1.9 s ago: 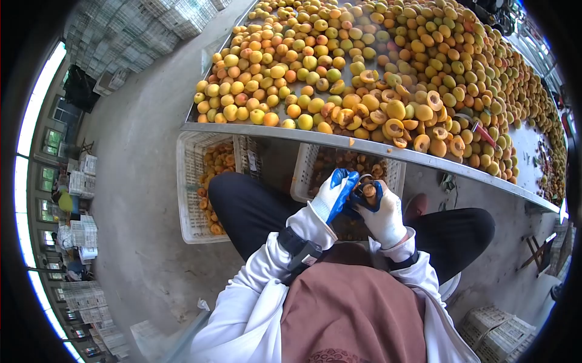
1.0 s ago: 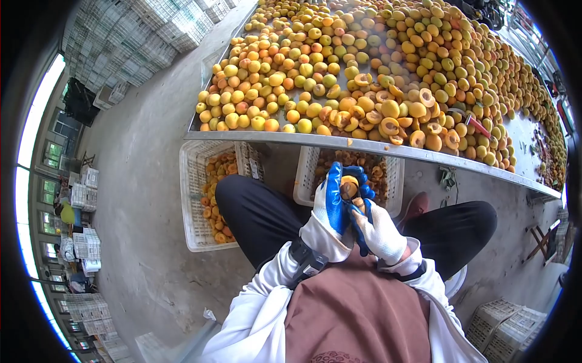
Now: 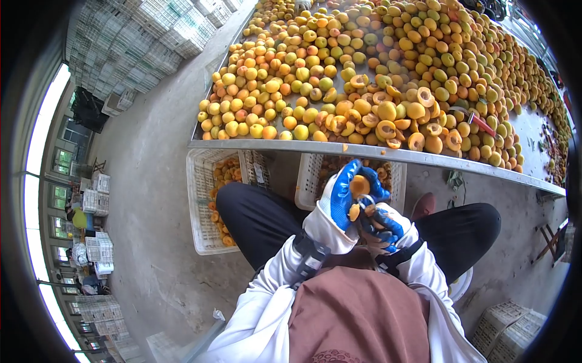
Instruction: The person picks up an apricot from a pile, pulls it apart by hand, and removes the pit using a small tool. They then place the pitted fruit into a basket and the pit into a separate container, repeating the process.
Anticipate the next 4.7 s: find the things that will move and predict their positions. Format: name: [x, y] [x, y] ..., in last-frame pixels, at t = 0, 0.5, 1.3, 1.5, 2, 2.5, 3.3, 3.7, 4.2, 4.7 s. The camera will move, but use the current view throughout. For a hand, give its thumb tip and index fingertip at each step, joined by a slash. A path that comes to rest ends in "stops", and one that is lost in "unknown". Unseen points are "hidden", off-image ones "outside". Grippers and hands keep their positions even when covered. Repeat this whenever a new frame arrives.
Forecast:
wooden-handled pitting tool: [369, 210] [365, 190] [368, 188] [360, 184] [357, 191] [366, 196] [370, 195] [367, 198] [381, 176] [385, 182]
orange apricot half: hidden hidden [323, 127] [344, 155] [350, 172] [363, 179] [372, 176] [369, 176] [363, 170] hidden
left hand: [350, 167]/[370, 175] [232, 154]/[220, 146] [324, 132]/[327, 116] [331, 148]/[347, 140] [339, 157]/[356, 164] [357, 161]/[370, 172] [367, 158]/[377, 171] [371, 166]/[382, 175] [362, 160]/[369, 157] [350, 156]/[355, 146]
right hand: [379, 216]/[370, 228] [360, 200]/[362, 198] [361, 200]/[362, 196] [353, 198]/[353, 195] [349, 200]/[348, 196] [361, 205]/[358, 209] [367, 204]/[360, 205] [367, 204]/[362, 206] [370, 183]/[367, 181] [368, 192]/[368, 185]

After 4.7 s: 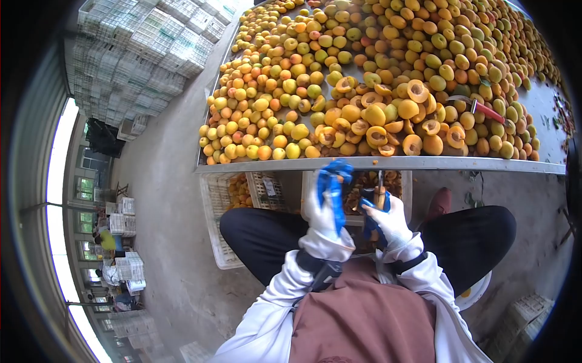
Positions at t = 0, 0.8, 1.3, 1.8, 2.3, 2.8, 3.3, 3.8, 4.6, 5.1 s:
wooden-handled pitting tool: [380, 193] [377, 199] [347, 197] [341, 198] [351, 214] [367, 205] [364, 205] [366, 201] [338, 200] [347, 210]
yellow-orange apricot half: hidden hidden [322, 168] [324, 184] [343, 201] hidden hidden hidden hidden hidden
orange apricot half: hidden hidden hidden hidden hidden hidden hidden [309, 130] [324, 184] [335, 196]
left hand: [330, 177]/[338, 164] [326, 143]/[326, 122] [308, 158]/[327, 151] [311, 173]/[330, 169] [336, 180]/[352, 199] [303, 173]/[306, 162] [298, 143]/[282, 130] [318, 137]/[310, 119] [302, 168]/[327, 169] [320, 169]/[341, 188]
right hand: [362, 206]/[363, 197] [371, 208]/[379, 200] [341, 213]/[342, 208] [331, 209]/[331, 202] [349, 220]/[344, 221] [360, 219]/[364, 221] [359, 216]/[371, 206] [361, 213]/[365, 202] [331, 213]/[332, 209] [343, 222]/[339, 225]

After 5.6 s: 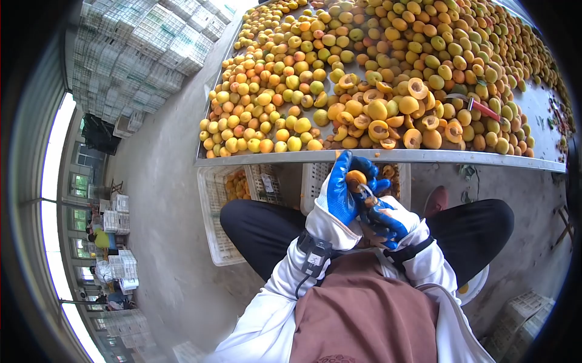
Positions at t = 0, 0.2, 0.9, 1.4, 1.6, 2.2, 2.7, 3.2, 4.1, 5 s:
wooden-handled pitting tool: [369, 199] [374, 191] [364, 218] [371, 197] [364, 200] [371, 191] [348, 187] [347, 197] [362, 202] [369, 219]
orange apricot half: hidden hidden hidden hidden hidden [327, 131] [338, 165] [338, 177] [354, 188] [361, 186]
left hand: [345, 156]/[365, 164] [345, 156]/[368, 160] [357, 165]/[373, 166] [216, 180]/[206, 169] [302, 144]/[292, 118] [320, 129]/[330, 122] [319, 155]/[339, 152] [321, 164]/[339, 166] [343, 164]/[365, 179] [352, 166]/[369, 172]
right hand: [373, 210]/[368, 216] [373, 199]/[369, 209] [369, 232]/[364, 238] [364, 207]/[370, 207] [359, 211]/[368, 206] [364, 206]/[362, 198] [342, 201]/[341, 200] [339, 207]/[338, 203] [366, 209]/[360, 213] [379, 234]/[369, 233]

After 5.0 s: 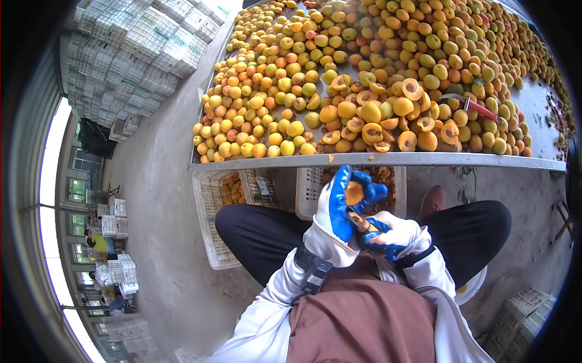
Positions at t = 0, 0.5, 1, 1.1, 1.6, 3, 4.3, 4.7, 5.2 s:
wooden-handled pitting tool: [363, 224] [367, 201] [372, 200] [372, 200] [375, 195] [360, 220] [363, 204] [346, 209] [327, 195]
orange apricot half: [331, 137] [331, 137] [326, 136] [324, 136] [317, 134] [357, 196] hidden hidden hidden
large yellow apricot half: [328, 113] [328, 113] [328, 113] [328, 113] [328, 113] [328, 113] [325, 110] [299, 153] [314, 175]
left hand: [345, 172]/[362, 178] [216, 185]/[208, 179] [328, 141]/[335, 125] [327, 142]/[335, 128] [322, 131]/[324, 123] [351, 180]/[370, 187] [317, 100]/[323, 96] [272, 146]/[311, 138] [283, 157]/[322, 160]
right hand: [373, 240]/[363, 238] [363, 210]/[370, 206] [366, 208]/[377, 200] [366, 210]/[376, 202] [366, 205]/[368, 199] [369, 231]/[356, 220] [358, 217]/[364, 207] [341, 226]/[342, 212] [325, 213]/[330, 203]

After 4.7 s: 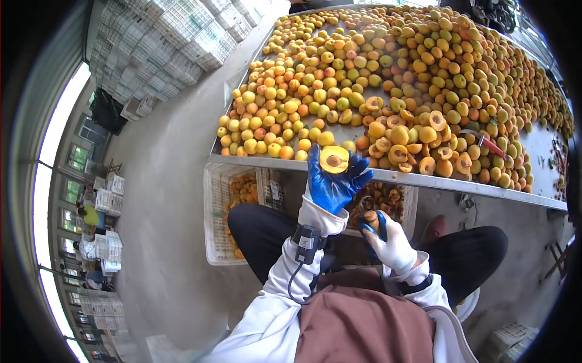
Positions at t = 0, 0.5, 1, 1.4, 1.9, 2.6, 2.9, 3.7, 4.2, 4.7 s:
wooden-handled pitting tool: [370, 217] [356, 202] [358, 203] [358, 207] [358, 206] [366, 206] [370, 216] [369, 219] [379, 210] [380, 210]
large yellow apricot half: [334, 160] [346, 182] [351, 182] [354, 187] [356, 187] [367, 190] [369, 199] [374, 200] [352, 185] [227, 176]
left hand: [311, 148]/[348, 147] [324, 160]/[357, 169] [332, 167]/[363, 173] [336, 170]/[362, 179] [337, 170]/[363, 180] [353, 168]/[374, 183] [359, 171]/[375, 189] [366, 176]/[382, 192] [335, 169]/[358, 167] [234, 172]/[231, 165]
right hand: [364, 232]/[365, 220] [352, 218]/[357, 210] [352, 215]/[349, 223] [355, 221]/[358, 214] [352, 220]/[351, 211] [369, 213]/[363, 227] [370, 224]/[365, 237] [368, 230]/[362, 230] [367, 223]/[372, 215] [368, 221]/[375, 211]

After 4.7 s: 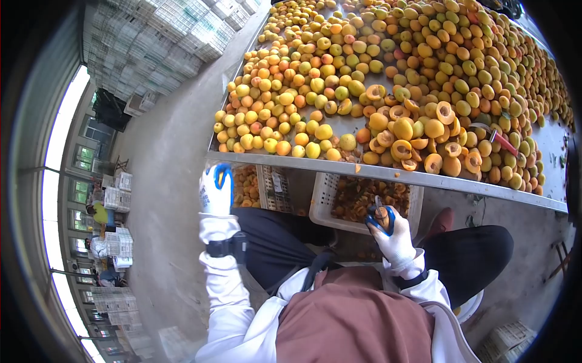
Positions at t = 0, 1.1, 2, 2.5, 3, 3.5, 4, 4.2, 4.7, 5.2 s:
wooden-handled pitting tool: [380, 212] [377, 205] [356, 214] [356, 217] [358, 218] [359, 225] [363, 222] [362, 227] [385, 219] [363, 228]
yellow apricot half: [345, 107] [333, 154] [352, 202] [351, 203] [352, 207] [352, 214] [357, 213] [355, 217] [370, 213] [352, 212]
left hand: [228, 173]/[224, 166] [315, 145]/[333, 142] [336, 191]/[357, 194] [335, 192]/[357, 192] [336, 196]/[356, 196] [340, 202]/[361, 203] [343, 204]/[362, 202] [341, 203]/[361, 204] [353, 209]/[374, 190] [340, 197]/[361, 202]
right hand: [366, 224]/[374, 212] [369, 223]/[370, 211] [353, 232]/[356, 220] [350, 234]/[354, 219] [353, 234]/[356, 222] [352, 242]/[353, 230] [356, 239]/[366, 224] [355, 242]/[355, 231] [378, 230]/[372, 235] [360, 247]/[364, 231]

